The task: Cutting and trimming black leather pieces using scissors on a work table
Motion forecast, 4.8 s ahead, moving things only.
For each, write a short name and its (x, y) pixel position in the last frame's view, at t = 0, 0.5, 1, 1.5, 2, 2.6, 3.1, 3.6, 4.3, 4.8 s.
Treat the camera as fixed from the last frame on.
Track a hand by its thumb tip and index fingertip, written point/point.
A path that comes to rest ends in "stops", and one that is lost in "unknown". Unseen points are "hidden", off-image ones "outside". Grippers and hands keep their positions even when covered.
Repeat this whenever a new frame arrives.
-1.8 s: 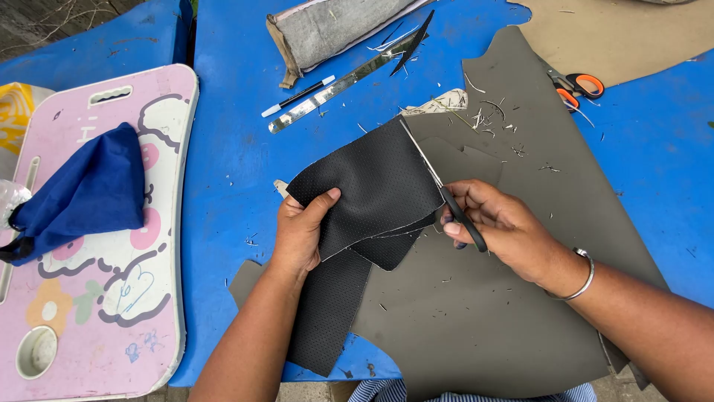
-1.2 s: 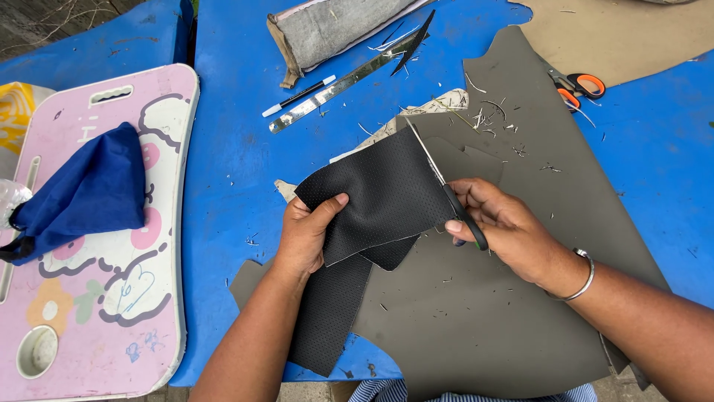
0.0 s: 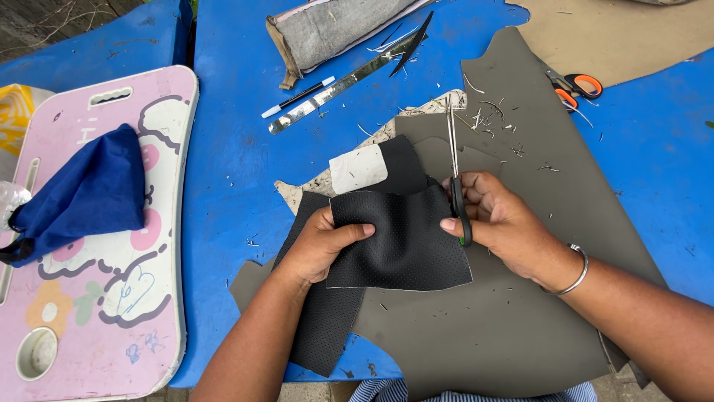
black scissors with green-lined handles: (456, 179) (454, 182) (465, 172) (467, 173) (433, 204) (418, 222) (424, 216) stops
rectangular black leather piece: (399, 239) (393, 251) (404, 224) (397, 221) (363, 190) (346, 191) (356, 196) (362, 198) (369, 204) (372, 207)
left hand: (377, 229)/(376, 212) (339, 189)/(381, 193) (324, 214)/(361, 174) (305, 211)/(368, 200) (368, 208)/(359, 186) (356, 203)/(336, 178) (365, 207)/(348, 181) (372, 212)/(358, 186) (381, 217)/(370, 194) (384, 221)/(377, 200)
right hand: (441, 222)/(444, 182) (441, 227)/(441, 194) (451, 212)/(451, 185) (452, 212)/(452, 185) (432, 251)/(427, 210) (431, 268)/(419, 231) (434, 257)/(422, 227) (431, 260)/(419, 228) (433, 251)/(421, 221) (433, 259)/(422, 227)

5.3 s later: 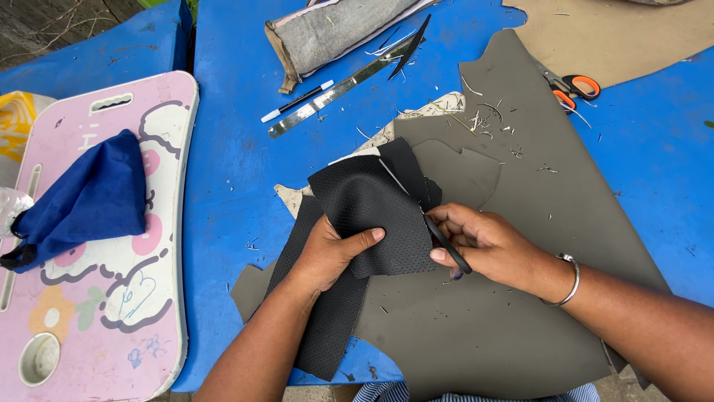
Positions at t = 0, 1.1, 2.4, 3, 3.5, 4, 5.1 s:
rectangular black leather piece: (373, 216) (378, 215) (377, 218) (377, 219) (375, 224) (379, 220) (391, 219)
left hand: (387, 227)/(381, 207) (388, 229)/(383, 211) (390, 232)/(388, 214) (392, 234)/(390, 216) (392, 237)/(391, 218) (392, 238)/(392, 219) (395, 242)/(395, 221)
right hand: (432, 255)/(422, 227) (433, 259)/(422, 227) (429, 260)/(419, 227) (432, 261)/(421, 228) (430, 264)/(420, 235) (429, 263)/(416, 230) (434, 246)/(423, 207)

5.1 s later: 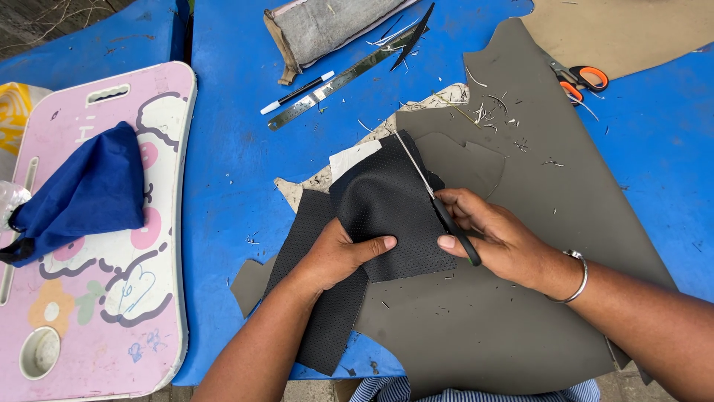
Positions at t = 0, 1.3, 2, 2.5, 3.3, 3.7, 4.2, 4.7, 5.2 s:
black scissors with green-lined handles: (433, 198) (435, 198) (441, 193) (448, 184) (422, 228) (424, 217) (424, 220) (424, 224) (420, 229)
rectangular black leather piece: (394, 212) (386, 207) (393, 222) (404, 258) (353, 216) (356, 219) (368, 228) (372, 241) (389, 264)
left hand: (398, 236)/(399, 215) (387, 227)/(389, 204) (396, 246)/(402, 222) (397, 278)/(407, 254) (340, 187)/(341, 188) (350, 190)/(348, 192) (357, 207)/(355, 205) (373, 216)/(371, 216) (391, 237)/(390, 239)
right hand: (438, 240)/(427, 201) (443, 239)/(431, 206) (446, 233)/(437, 203) (444, 224)/(439, 188) (436, 267)/(424, 234) (439, 259)/(425, 220) (436, 261)/(424, 226) (435, 268)/(422, 231) (435, 269)/(423, 233)

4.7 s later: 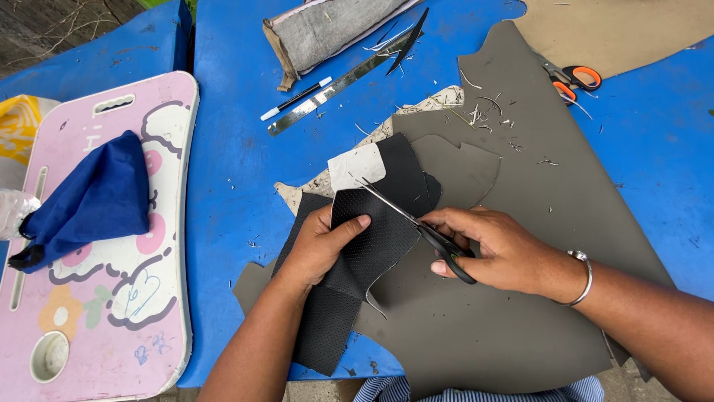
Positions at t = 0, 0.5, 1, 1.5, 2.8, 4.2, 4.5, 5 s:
black scissors with green-lined handles: (419, 224) (416, 229) (416, 231) (462, 171) (424, 173) (403, 203) (420, 190) (417, 199)
rectangular black leather piece: (370, 242) (387, 265) (387, 287) (361, 252) (399, 217) (377, 154) (362, 150) (372, 157)
left hand: (370, 217)/(369, 218) (388, 238)/(388, 240) (403, 258)/(402, 261) (337, 213)/(361, 209) (396, 232)/(386, 197) (364, 181)/(357, 167) (359, 176)/(348, 151) (365, 175)/(358, 157)
right hand: (431, 267)/(418, 231) (432, 269)/(419, 233) (437, 265)/(409, 232) (446, 219)/(447, 182) (415, 222)/(417, 177) (420, 239)/(414, 201) (426, 233)/(425, 209) (428, 240)/(424, 223)

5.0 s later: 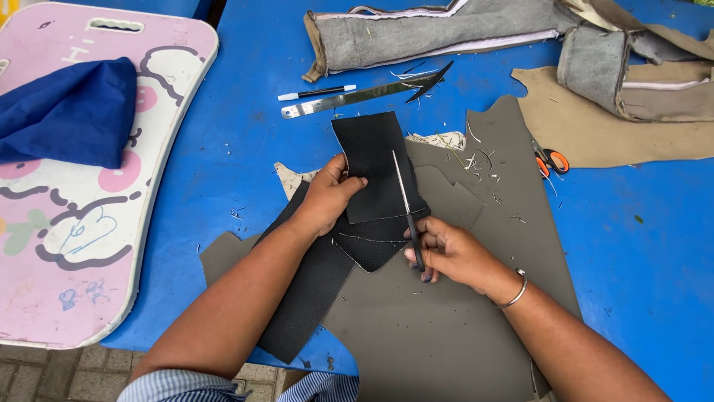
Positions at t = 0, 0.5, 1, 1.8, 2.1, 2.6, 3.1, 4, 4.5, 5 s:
black scissors with green-lined handles: (408, 214) (423, 202) (422, 202) (416, 210) (417, 208) (419, 205) (422, 204) (432, 195) (452, 191) (474, 173)
rectangular black leather piece: (377, 166) (360, 152) (359, 164) (362, 175) (365, 175) (367, 178) (373, 185) (379, 202) (378, 263) (388, 163)
left hand: (366, 180)/(364, 162) (350, 170)/(337, 136) (352, 165)/(343, 145) (362, 180)/(355, 154) (364, 180)/(356, 153) (372, 181)/(363, 161) (376, 189)/(370, 166) (381, 204)/(379, 185) (387, 265)/(398, 243) (384, 214)/(403, 194)
right hand: (410, 253)/(408, 237) (424, 233)/(415, 220) (429, 235)/(415, 222) (422, 248)/(413, 232) (419, 244)/(410, 228) (418, 239)/(410, 228) (420, 239)/(413, 229) (428, 230)/(422, 219) (430, 232)/(433, 200) (449, 204)/(451, 185)

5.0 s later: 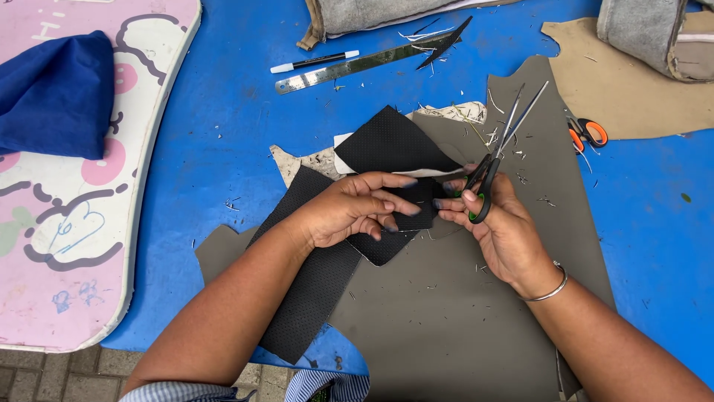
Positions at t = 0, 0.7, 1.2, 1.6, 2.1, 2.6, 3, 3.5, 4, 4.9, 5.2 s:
black scissors with green-lined handles: (495, 156) (492, 164) (580, 145) (568, 137) (523, 150) (492, 164) (462, 200) (487, 96) (402, 125) (345, 189) (429, 126)
rectangular black leather piece: (395, 147) (402, 150) (458, 149) (457, 154) (449, 165) (435, 180) (429, 235) stops
black leather piece with rounded corners: (382, 247) (382, 247) (382, 247) (390, 228) (382, 242) (314, 239) (282, 196) (359, 129) (358, 123) (208, 109) (365, 143)
tapered black leather piece: (402, 203) (402, 203) (402, 203) (388, 200) (400, 209) (363, 206) (343, 246) stops
left hand: (391, 207)/(412, 182) (378, 201)/(390, 160) (377, 204)/(346, 164) (353, 169)/(341, 159) (356, 220)/(353, 180) (300, 197)/(302, 139) (238, 179)/(261, 131) (340, 101)/(332, 79) (348, 117)/(348, 98) (162, 55)/(167, 47) (325, 86)/(349, 79)
right hand: (467, 194)/(468, 170) (458, 199)/(465, 163) (515, 171)/(543, 144) (509, 165)/(538, 139) (484, 179)/(512, 150) (468, 203)/(483, 177) (458, 241)/(460, 224) (457, 121)/(461, 112) (398, 171)/(410, 142) (369, 219)/(365, 182) (414, 147)/(429, 128)

